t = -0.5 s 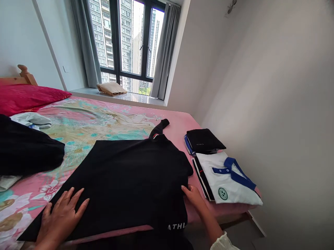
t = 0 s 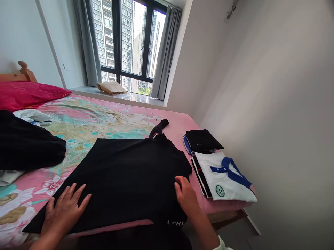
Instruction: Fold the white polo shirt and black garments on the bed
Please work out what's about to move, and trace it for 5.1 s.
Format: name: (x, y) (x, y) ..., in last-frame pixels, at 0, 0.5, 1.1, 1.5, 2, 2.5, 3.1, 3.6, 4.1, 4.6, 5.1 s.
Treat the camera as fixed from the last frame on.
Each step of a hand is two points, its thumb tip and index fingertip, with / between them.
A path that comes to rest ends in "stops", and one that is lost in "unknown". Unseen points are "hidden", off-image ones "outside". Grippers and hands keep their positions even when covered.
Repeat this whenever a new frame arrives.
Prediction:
black long-sleeve shirt with white lettering: (125, 181) (125, 181) (125, 181) (125, 181) (125, 181) (125, 181) (131, 173) (134, 172) (137, 176) stops
right hand: (177, 184)/(174, 179) (174, 176)/(176, 168) (157, 174)/(156, 167) (161, 163)/(163, 159) (151, 151)/(153, 147) (151, 141)/(151, 138) (151, 139)/(151, 139) (149, 138)/(149, 135) (158, 144)/(160, 140) (169, 150)/(173, 147) (157, 159)/(161, 154)

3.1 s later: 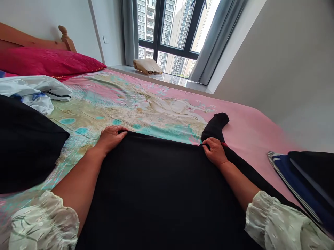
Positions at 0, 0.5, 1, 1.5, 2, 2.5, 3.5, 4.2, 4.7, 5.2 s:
black long-sleeve shirt with white lettering: (162, 198) (167, 198) (170, 201) (170, 201) (170, 201) (170, 201) (170, 201) (170, 201) (182, 228) (180, 249)
left hand: (126, 133)/(128, 131) (137, 140)/(143, 137) (135, 137)/(135, 129) (134, 153)/(133, 140) (135, 173)/(135, 154) outside/(151, 209) unknown
right hand: (204, 145)/(202, 144) (207, 145)/(204, 138) (222, 161)/(224, 151) (252, 184)/(257, 175) (240, 219)/(241, 195) outside/(236, 226) unknown

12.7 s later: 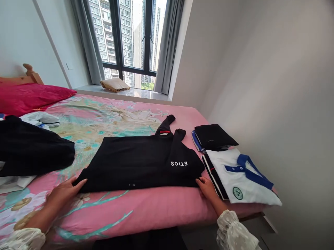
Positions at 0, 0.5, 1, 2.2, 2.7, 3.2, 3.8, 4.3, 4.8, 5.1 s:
black long-sleeve shirt with white lettering: (144, 163) (138, 161) (137, 160) (144, 164) (144, 165) (145, 164) (139, 160) (135, 160) (138, 165) (140, 160)
left hand: (81, 183)/(81, 179) (130, 182)/(134, 174) (133, 184)/(133, 172) (93, 175)/(91, 171) (84, 184)/(89, 175) (86, 182)/(88, 176) (83, 181)/(89, 180) (83, 183)/(88, 183) (85, 182)/(80, 178) (110, 184)/(116, 175)
right hand: (196, 179)/(196, 180) (200, 180)/(200, 177) (202, 183)/(201, 177) (180, 199)/(177, 185) (180, 200)/(177, 185) (170, 189)/(168, 182) (106, 169)/(110, 171) (110, 182)/(113, 178) (140, 180)/(142, 172) (126, 182)/(125, 172)

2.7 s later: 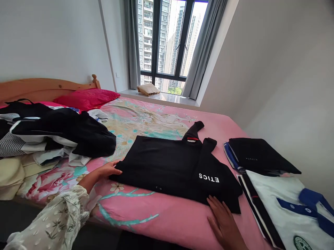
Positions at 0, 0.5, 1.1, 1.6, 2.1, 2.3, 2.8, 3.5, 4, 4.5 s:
black long-sleeve shirt with white lettering: (171, 167) (172, 166) (167, 161) (163, 160) (164, 166) (167, 161) (167, 161) (167, 161) (167, 161) (167, 153)
left hand: (123, 172)/(126, 165) (125, 171)/(125, 166) (123, 170)/(126, 170) (122, 171)/(125, 172) (123, 171)/(119, 165) (142, 178)/(147, 170) (152, 179)/(155, 170) (159, 171)/(157, 165) (201, 152)/(206, 149) (206, 148)/(208, 150)
right hand: (210, 217)/(207, 200) (200, 202)/(197, 192) (140, 163)/(142, 165) (141, 175)/(144, 172) (168, 182)/(170, 174) (157, 180)/(156, 170) (165, 190)/(167, 178) (178, 186)/(179, 174) stops

